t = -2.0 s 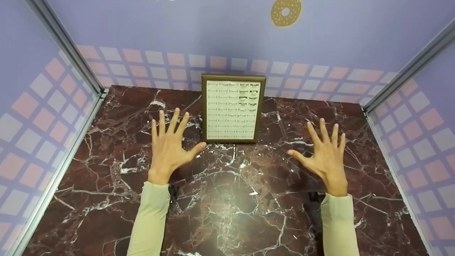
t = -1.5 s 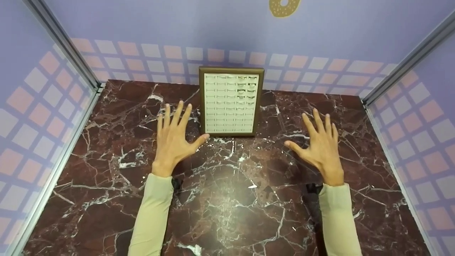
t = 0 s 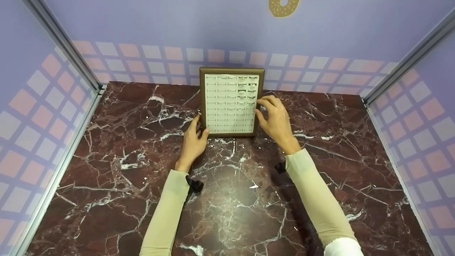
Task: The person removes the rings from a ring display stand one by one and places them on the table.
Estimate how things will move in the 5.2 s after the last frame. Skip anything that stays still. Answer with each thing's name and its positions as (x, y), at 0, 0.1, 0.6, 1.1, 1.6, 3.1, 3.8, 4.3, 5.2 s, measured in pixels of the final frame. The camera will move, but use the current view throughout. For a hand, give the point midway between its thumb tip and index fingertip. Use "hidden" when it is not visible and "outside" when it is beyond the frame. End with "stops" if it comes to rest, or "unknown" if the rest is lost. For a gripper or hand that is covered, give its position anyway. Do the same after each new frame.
thin silver ring: (250, 102) (250, 102) (250, 102) (250, 102) (254, 107) (262, 133) (261, 138) stops
right hand: (254, 102) (252, 102) (249, 101) (250, 101) (253, 106) (261, 130) (262, 136) (261, 135) (257, 108)

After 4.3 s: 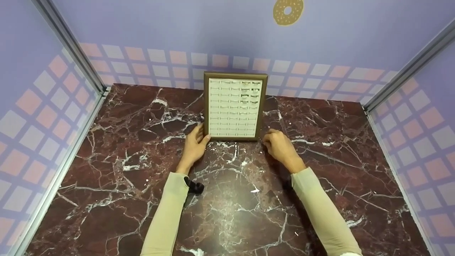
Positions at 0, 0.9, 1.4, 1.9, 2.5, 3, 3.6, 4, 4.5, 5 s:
silver band ring: (254, 102) (254, 102) (254, 102) (253, 101) (254, 101) (253, 102) (260, 109) (265, 117) (269, 126) (272, 134)
right hand: (263, 140) (260, 113) (254, 104) (252, 101) (252, 101) (253, 102) (259, 107) (265, 116) (270, 126) (272, 132)

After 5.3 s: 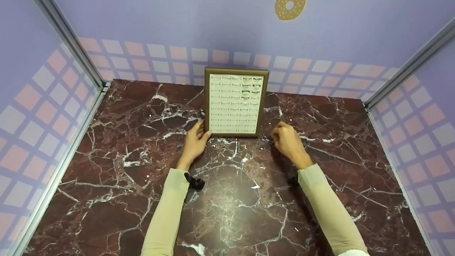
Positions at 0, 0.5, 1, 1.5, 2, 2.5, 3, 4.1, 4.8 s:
right hand: (272, 133) (272, 137) (271, 136) (270, 128) (264, 110) (259, 98) (254, 92) stops

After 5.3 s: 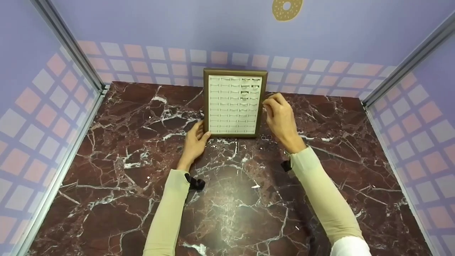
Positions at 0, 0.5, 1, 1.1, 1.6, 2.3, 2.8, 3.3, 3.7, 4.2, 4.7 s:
slim silver ring: (263, 104) (270, 114) (276, 123) (276, 124) (278, 132) (277, 139) stops
right hand: (262, 101) (269, 112) (276, 122) (276, 123) (277, 130) (278, 136) (277, 136) (275, 129) (271, 116) (261, 96) (253, 85)

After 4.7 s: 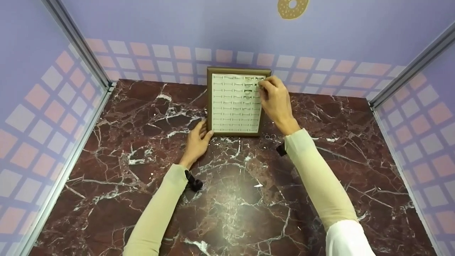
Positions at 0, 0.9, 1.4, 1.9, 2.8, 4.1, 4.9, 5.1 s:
dark ornate metal ring: (259, 85) (259, 84) (258, 85) (259, 85) (266, 106) (270, 132) (268, 141) (267, 142)
right hand: (257, 84) (258, 84) (259, 84) (261, 85) (266, 104) (269, 130) (270, 139) (268, 140)

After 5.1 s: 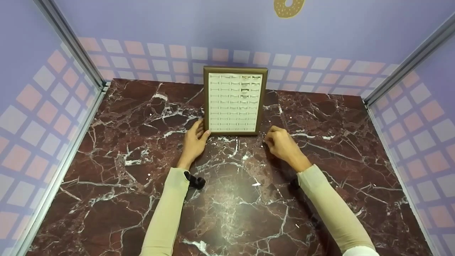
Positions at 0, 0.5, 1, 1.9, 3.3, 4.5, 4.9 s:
dark metal band ring: (256, 78) (256, 78) (256, 78) (256, 78) (255, 77) (256, 78) (260, 87)
right hand: (265, 139) (263, 140) (263, 139) (260, 101) (254, 77) (256, 77) (259, 85)

